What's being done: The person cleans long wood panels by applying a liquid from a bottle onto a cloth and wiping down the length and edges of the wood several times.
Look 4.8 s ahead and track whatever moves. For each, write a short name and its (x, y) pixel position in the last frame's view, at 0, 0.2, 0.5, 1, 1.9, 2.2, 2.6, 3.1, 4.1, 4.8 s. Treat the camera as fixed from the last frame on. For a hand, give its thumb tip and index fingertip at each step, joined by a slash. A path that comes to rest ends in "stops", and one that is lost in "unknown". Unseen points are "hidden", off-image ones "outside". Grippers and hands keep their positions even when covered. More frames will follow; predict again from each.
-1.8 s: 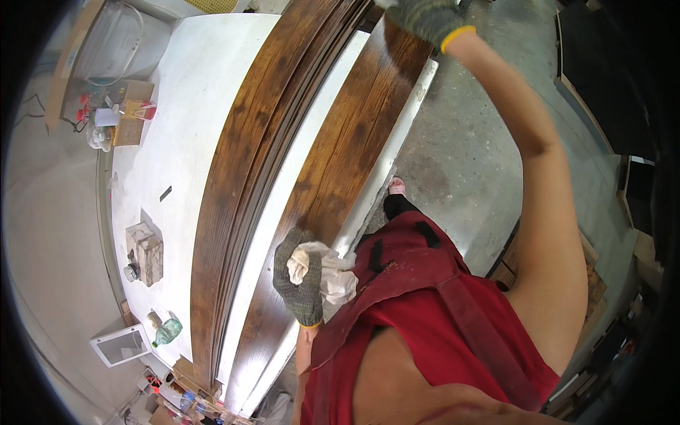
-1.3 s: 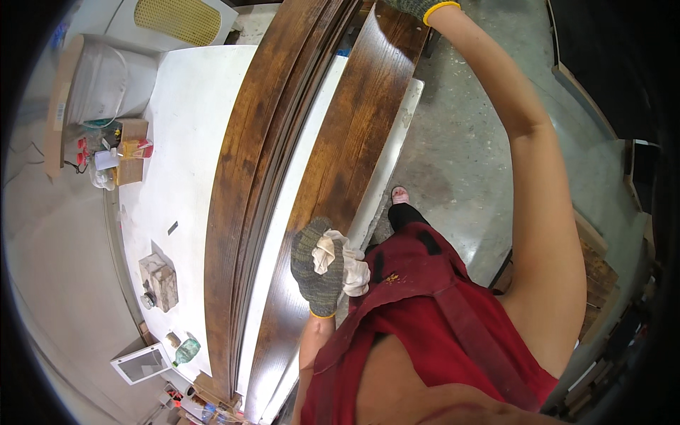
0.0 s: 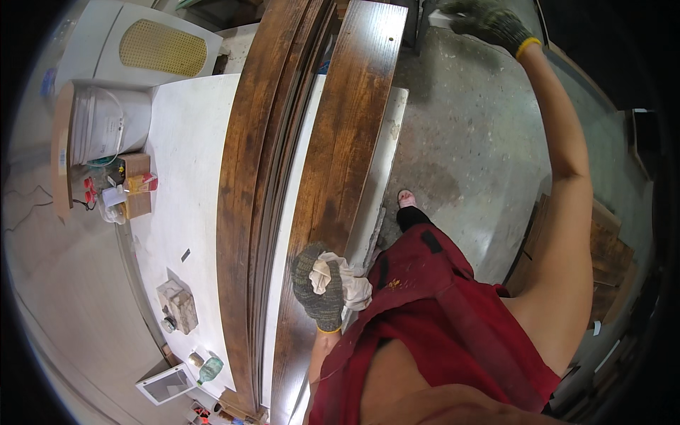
white cloth rag: (340, 280) (341, 283) (337, 283) (336, 281) (333, 300) (328, 315) (325, 325) (323, 336) (309, 358) (299, 385)
white sanding block: (441, 19) (403, 9) (342, 2) (397, 12) (379, 97) (371, 132) (379, 106) (368, 149) (356, 200) (336, 301)
left hand: (328, 261)/(316, 248) (326, 263)/(311, 249) (324, 264)/(307, 252) (319, 265)/(297, 249) (313, 292)/(288, 280) (308, 308)/(280, 295) (304, 321)/(281, 307) (302, 333)/(279, 320) (285, 360)/(267, 351) (290, 391)/(275, 387)
right hand: (441, 21)/(437, 6) (406, 0)/outside (356, 2)/outside (414, 12)/outside (404, 13)/outside (389, 154)/(369, 128) (386, 130)/(372, 96) (381, 168)/(360, 142) (370, 213)/(347, 202) (354, 302)/(329, 303)

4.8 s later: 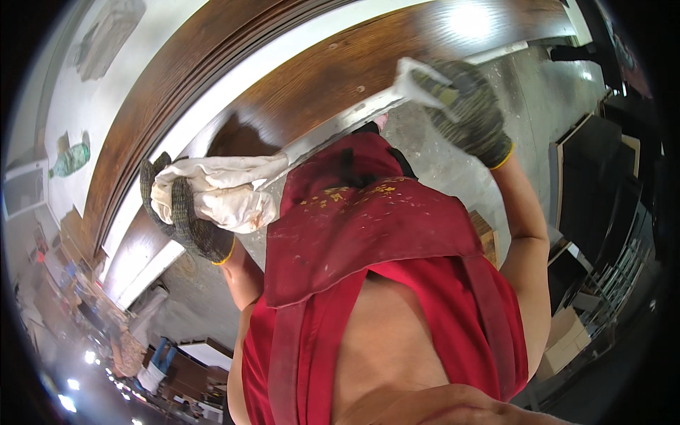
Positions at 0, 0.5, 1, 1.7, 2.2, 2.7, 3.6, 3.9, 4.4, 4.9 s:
white cloth rag: (218, 191) (195, 236) (214, 268) (220, 273) (226, 260) (223, 263) (231, 264) (234, 262) (232, 262) (225, 273)
white sanding block: (418, 83) (424, 102) (229, 198) (189, 212) (390, 97) (213, 205) (236, 184) (239, 181) (190, 205) (204, 180)
left hand: (193, 194)/(170, 172) (179, 243)/(155, 227) (205, 266)/(185, 264) (204, 272)/(189, 264) (207, 263)/(196, 255) (208, 268)/(192, 261) (210, 265)/(197, 257) (211, 263)/(201, 256) (212, 265)/(202, 257) (203, 277)/(199, 270)
right hand: (429, 104)/(416, 75) (432, 119)/(413, 93) (260, 195)/(227, 195) (218, 205)/(189, 210) (405, 111)/(377, 92) (239, 204)/(208, 208) (262, 181)/(228, 189) (264, 176)/(229, 186) (210, 200)/(183, 207) (237, 178)/(195, 189)

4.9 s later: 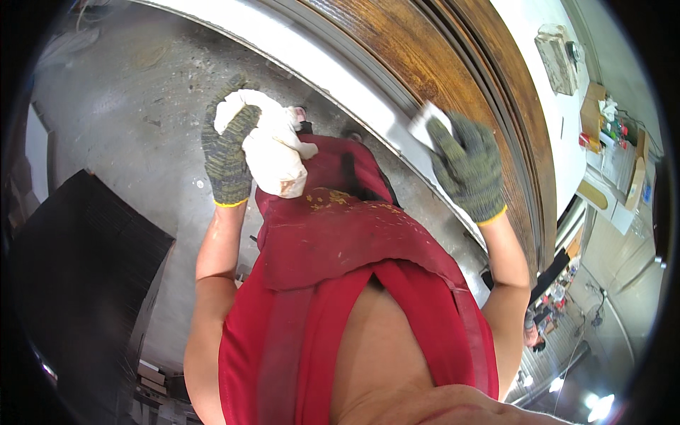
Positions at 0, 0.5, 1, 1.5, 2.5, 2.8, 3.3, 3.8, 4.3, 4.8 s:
white cloth rag: (269, 141) (265, 142) (256, 139) (260, 131) (261, 130) (269, 125) (265, 130) (272, 129) (271, 125) (261, 126)
white sanding block: (430, 124) (348, 87) (353, 97) (466, 215) (368, 59) outside outside outside outside (334, 17)
left hand: (247, 112)/(249, 102) (254, 110)/(257, 96) (234, 120)/(238, 104) (248, 102)/(251, 83) (238, 100)/(241, 91) (243, 97)/(243, 83) (247, 99)/(241, 77) (245, 103)/(242, 95) (236, 106)/(230, 84) (232, 100)/(236, 85)
right hand: (434, 152)/(429, 118) (361, 116)/(353, 77) (360, 122)/(352, 90) (464, 233)/(470, 212) outside (308, 15)/outside outside outside outside (353, 47)/(342, 12)

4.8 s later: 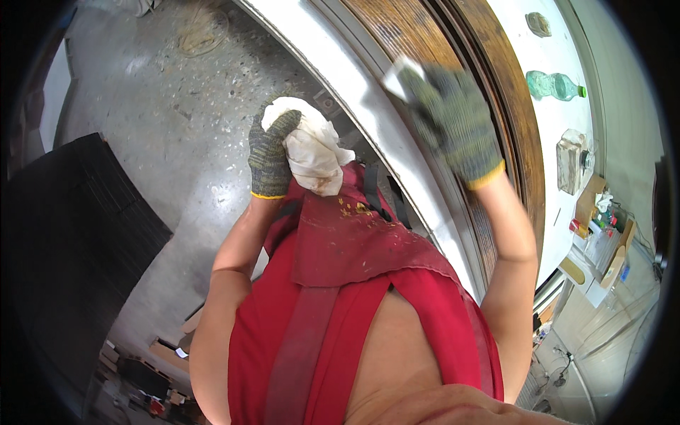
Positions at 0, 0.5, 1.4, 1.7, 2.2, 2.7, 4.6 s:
white cloth rag: (311, 147) (463, 159) (290, 6) (364, 21) (398, 65) outside (484, 262)
white sanding block: (404, 79) (516, 188) (516, 193) (514, 190) (513, 191) (511, 190) (527, 286)
left hand: (291, 117)/(295, 103) (478, 179)/(489, 158) outside outside (427, 65)/(439, 60) outside (495, 259)/(508, 248)
right hand: (411, 108)/(412, 77) (503, 200)/(520, 187) (506, 202)/(524, 193) (505, 199)/(523, 189) (505, 200)/(522, 191) (501, 197)/(519, 190) (519, 291)/(529, 285)

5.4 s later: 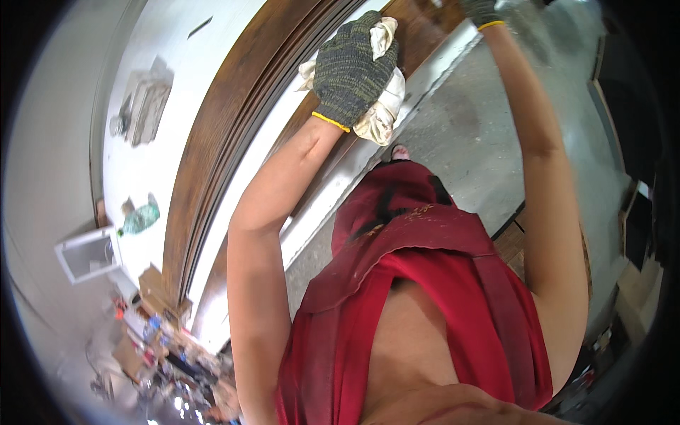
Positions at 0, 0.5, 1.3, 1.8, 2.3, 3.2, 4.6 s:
white cloth rag: (377, 93) (336, 121) outside outside outside (346, 92) outside
white sanding block: (351, 14) outside (541, 24) (550, 34) (550, 14) outside outside
left hand: (382, 63)/(360, 30) (342, 93)/(325, 65) unknown
right hand: outside outside (551, 31)/(539, 23) (560, 39)/(548, 33) (554, 24)/(553, 13) outside unknown

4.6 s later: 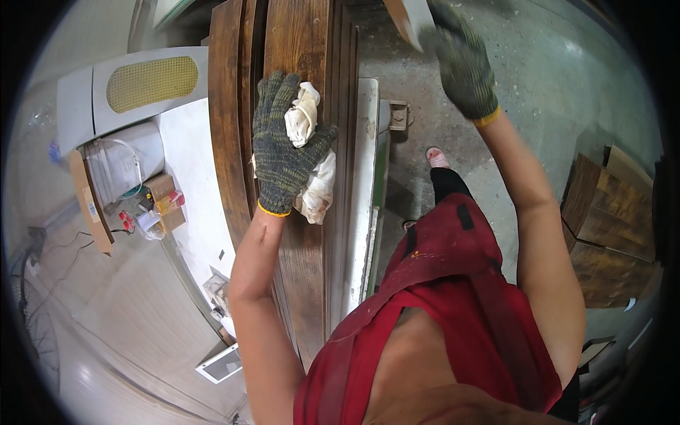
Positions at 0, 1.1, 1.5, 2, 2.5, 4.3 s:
white cloth rag: (308, 154) (326, 75) (305, 225) (307, 225) (308, 224) (315, 233)
white sanding block: (410, 19) (436, 19) (354, 50) (345, 66) (346, 80) (384, 93)
left hand: (332, 128)/(300, 81) (343, 3)/outside (310, 198)/(278, 172) (309, 199)/(279, 173) (310, 197)/(279, 172) (333, 221)/(298, 183)
right hand: (414, 28)/outside (431, 33)/(437, 6) (361, 62)/(341, 17) (363, 80)/(332, 35) (368, 103)/(336, 67) (398, 112)/(390, 66)

